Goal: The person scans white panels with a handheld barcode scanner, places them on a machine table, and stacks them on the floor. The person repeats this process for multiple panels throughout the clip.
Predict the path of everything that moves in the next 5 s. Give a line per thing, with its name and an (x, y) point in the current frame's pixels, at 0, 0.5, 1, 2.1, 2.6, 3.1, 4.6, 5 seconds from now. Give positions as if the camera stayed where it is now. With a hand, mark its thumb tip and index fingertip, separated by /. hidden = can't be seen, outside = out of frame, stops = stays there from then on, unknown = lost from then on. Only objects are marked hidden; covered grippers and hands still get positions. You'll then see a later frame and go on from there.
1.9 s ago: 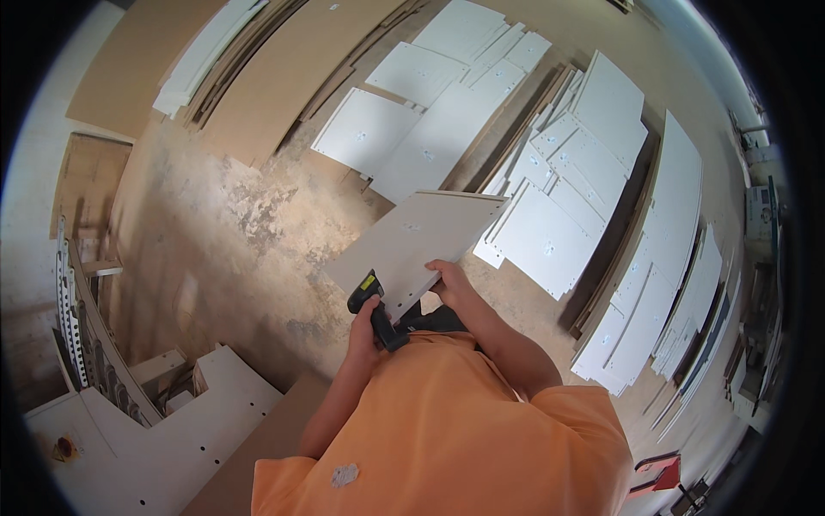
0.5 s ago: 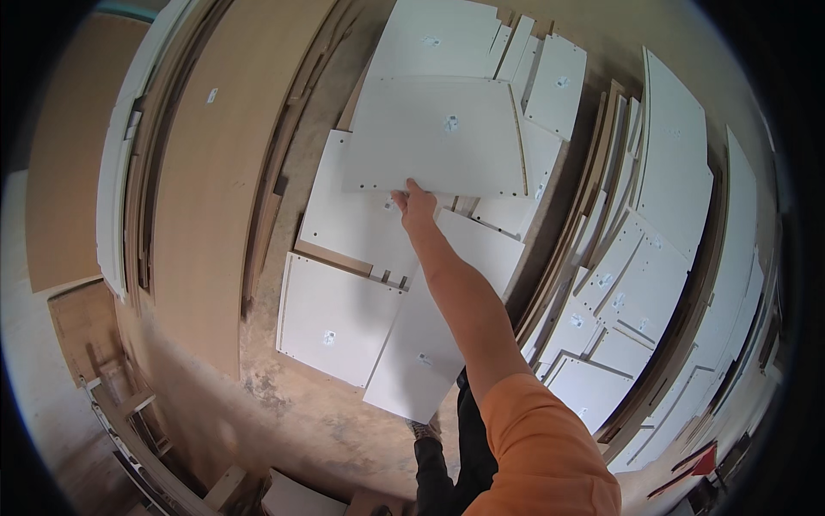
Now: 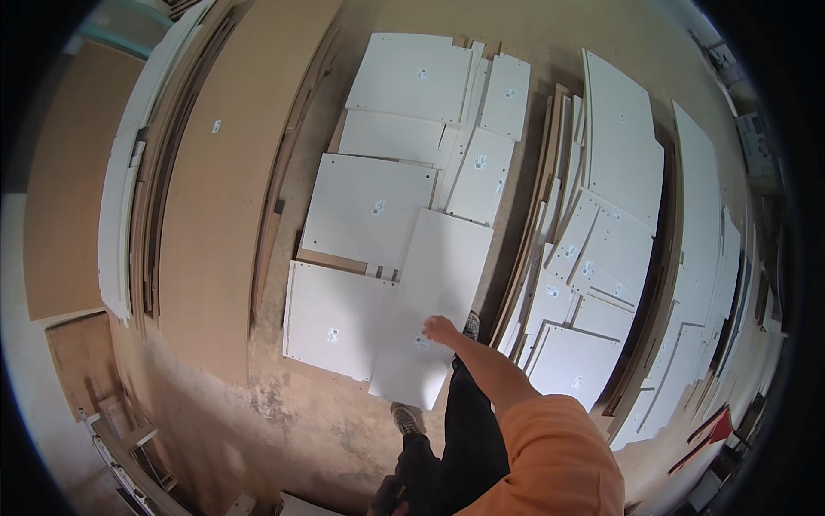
black handheld barcode scanner: (385, 495) (341, 511) outside outside outside outside outside outside
left hand: (405, 499)/(396, 495) outside/(340, 513) outside outside outside outside outside outside
right hand: (425, 325)/(424, 328) (473, 448)/(472, 444) outside outside outside outside outside outside

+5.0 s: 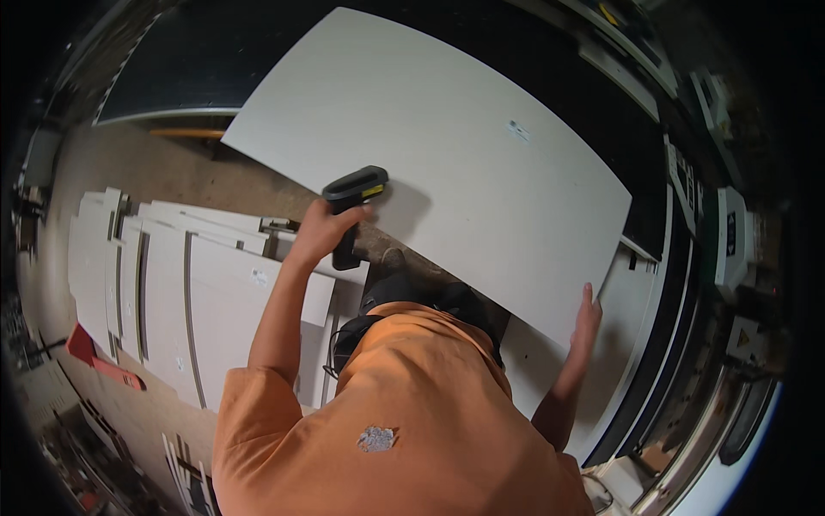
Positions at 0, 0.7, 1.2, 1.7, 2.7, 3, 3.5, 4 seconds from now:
black handheld barcode scanner: (351, 204) (449, 38) (435, 18) (464, 66) stops
large white panel: (438, 165) (454, 87) (442, 75) (418, 87) (394, 78) stops
left hand: (366, 210)/(361, 214) (463, 48)/(445, 54) (448, 25)/(430, 33) (471, 73)/(447, 78) outside stops
right hand: (589, 285)/(587, 294) (569, 172)/(588, 162) (556, 149)/(576, 138) (590, 100)/(601, 98) outside stops

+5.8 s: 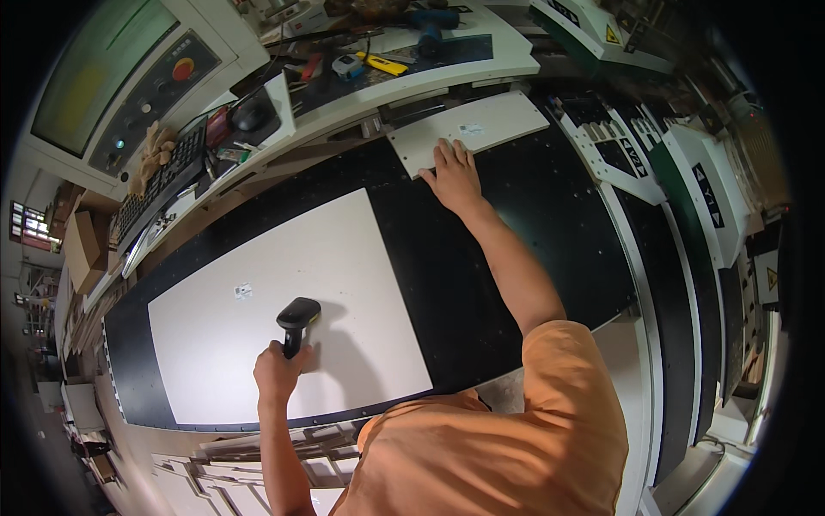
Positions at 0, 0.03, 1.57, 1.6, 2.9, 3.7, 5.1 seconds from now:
black handheld barcode scanner: (297, 322) (296, 323) (242, 415) (234, 422) (237, 414) (299, 496) outside
large white panel: (284, 316) (284, 316) (415, 269) (416, 267) (450, 190) (439, 175) hidden
small white drilled panel: (468, 130) (471, 135) (285, 406) (276, 410) (278, 391) (300, 488) outside
left hand: (305, 350)/(284, 357) (306, 346)/(286, 356) (252, 424)/(258, 408) (244, 430)/(252, 416) (238, 417)/(248, 413) (310, 497)/(310, 487) outside
right hand: (423, 170)/(436, 148) (429, 176)/(442, 155) (377, 420)/(371, 385) (378, 424)/(368, 387) (466, 284)/(471, 231) (461, 264)/(465, 230) outside

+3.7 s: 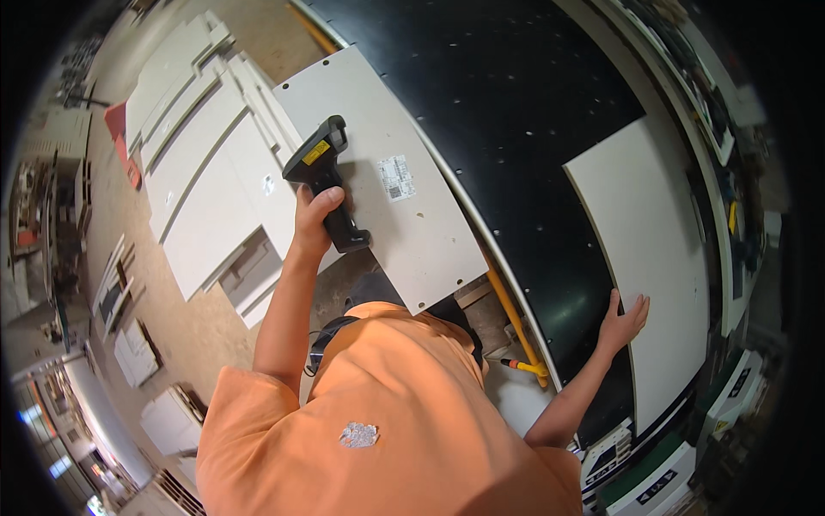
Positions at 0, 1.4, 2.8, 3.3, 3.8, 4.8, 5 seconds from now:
black handheld barcode scanner: (324, 174) (135, 447) (182, 425) (134, 398) (144, 399) (171, 414) (162, 408)
small white drilled panel: (384, 178) (181, 405) (129, 335) (109, 346) (123, 369) (126, 373) hidden
left hand: (332, 191)/(338, 183) (147, 457)/(152, 456) (179, 422)/(185, 427) (132, 396)/(138, 400) (141, 394)/(142, 398) (169, 411)/(174, 416) (161, 406)/(165, 411)
right hand: (614, 291)/(640, 291) (195, 372)/(202, 367) (140, 318)/(143, 317) (115, 328)/(118, 327) (130, 358)/(132, 357) (129, 340)/(130, 339) (138, 351)/(141, 347)

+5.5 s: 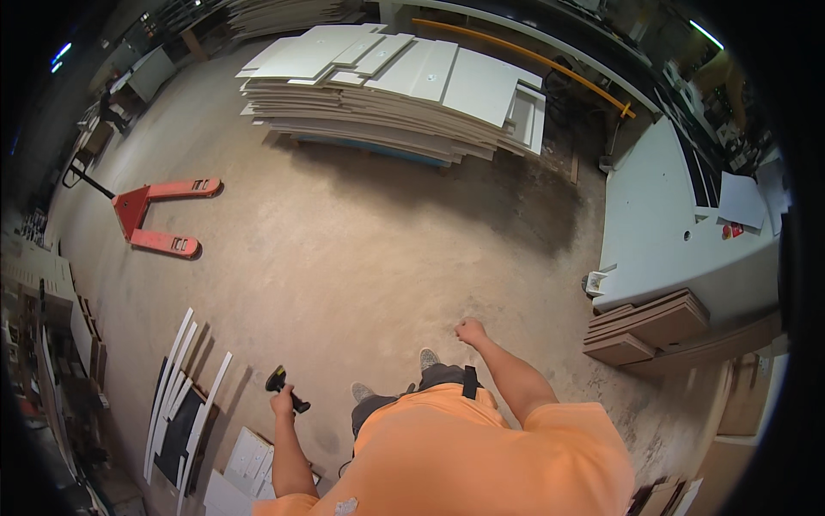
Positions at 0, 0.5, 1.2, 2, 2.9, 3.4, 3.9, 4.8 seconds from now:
black handheld barcode scanner: (282, 387) (415, 176) (416, 99) (563, 106) (593, 77) (584, 69) (548, 36) (569, 31)
large white panel: hidden hidden hidden hidden (656, 69) (656, 69) (656, 69) (591, 37)
long narrow white panel: (433, 70) (433, 70) (433, 70) (570, 107) (593, 75) (570, 53) (536, 29) (553, 20)
left hand: (292, 388)/(293, 395) (423, 179)/(417, 191) (425, 103)/(421, 112) (566, 111)/(560, 112) (598, 83)/(593, 84) (588, 71)/(586, 75) (549, 35)/(547, 38) (572, 30)/(572, 36)
right hand: (453, 330)/(455, 334) (513, 340)/(510, 344) (506, 156)/(509, 160) (613, 139)/(607, 141) (632, 111)/(626, 111) (595, 79)/(591, 82) (621, 74)/(620, 74) (622, 76)/(630, 75)

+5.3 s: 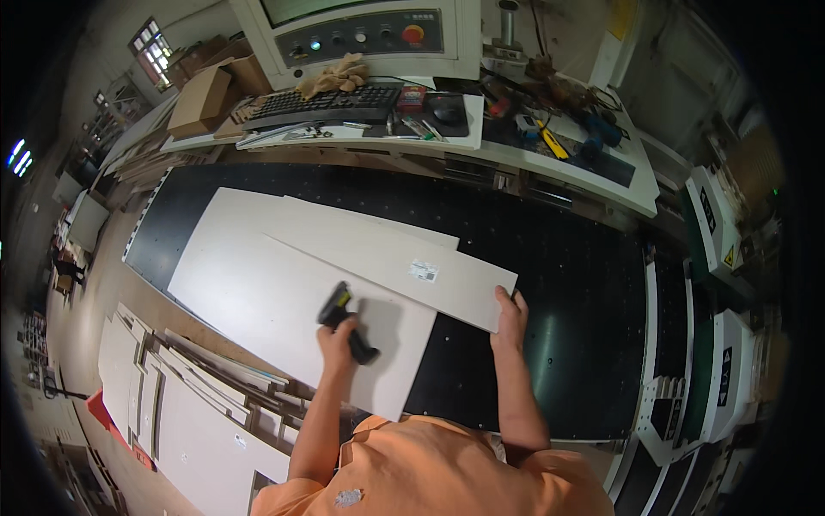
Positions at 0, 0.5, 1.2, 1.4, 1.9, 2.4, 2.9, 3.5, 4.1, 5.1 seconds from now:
black handheld barcode scanner: (343, 319) (242, 318) (264, 312) (282, 312) (365, 323) (257, 393) (307, 472) outside outside hidden
large white panel: (303, 290) (247, 287) (286, 288) (301, 296) (314, 330) (361, 339) (311, 444) outside hidden hidden
long narrow white panel: (400, 261) (518, 235) (586, 228) (588, 229) (581, 221) (581, 221) (581, 221) hidden hidden hidden
left hand: (354, 321)/(357, 316) (242, 313)/(248, 321) (265, 306)/(270, 313) (283, 307)/(289, 313) (372, 322)/(373, 331) (260, 388)/(266, 390) (317, 475)/(318, 470) outside outside unknown
right hand: (499, 287)/(497, 283) (617, 271)/(621, 276) (572, 232)/(577, 236) (580, 240)/(583, 243) (589, 237)/(593, 235) (560, 258)/(568, 247) (563, 320)/(564, 323) (325, 453)/(342, 437) outside unknown

